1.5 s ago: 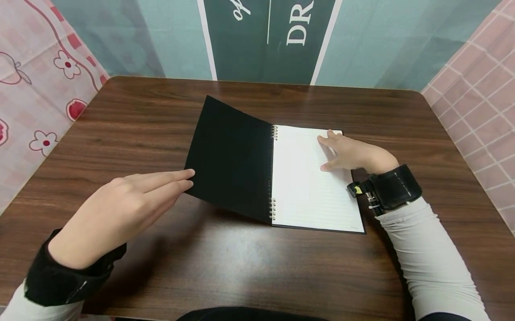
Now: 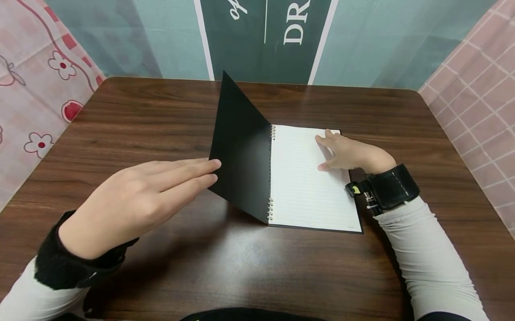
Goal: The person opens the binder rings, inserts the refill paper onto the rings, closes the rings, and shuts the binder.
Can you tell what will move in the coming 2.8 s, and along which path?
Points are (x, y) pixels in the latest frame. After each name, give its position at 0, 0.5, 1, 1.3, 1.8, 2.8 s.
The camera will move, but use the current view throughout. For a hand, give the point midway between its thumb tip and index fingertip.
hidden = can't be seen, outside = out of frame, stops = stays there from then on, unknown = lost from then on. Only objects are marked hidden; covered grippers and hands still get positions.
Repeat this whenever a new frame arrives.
black-covered ring binder notebook: (271, 169) (278, 168) (282, 169) (286, 167) (296, 169) (302, 167)
left hand: (206, 182) (218, 181) (224, 190) (245, 188) (269, 185) (298, 167)

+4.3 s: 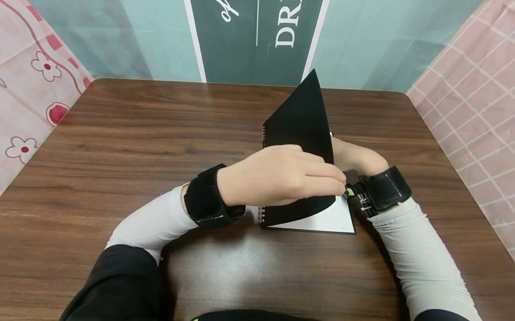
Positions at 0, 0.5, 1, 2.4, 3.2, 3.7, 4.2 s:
black-covered ring binder notebook: hidden (305, 163) (307, 164) (310, 168) (310, 172) (309, 174) (308, 176)

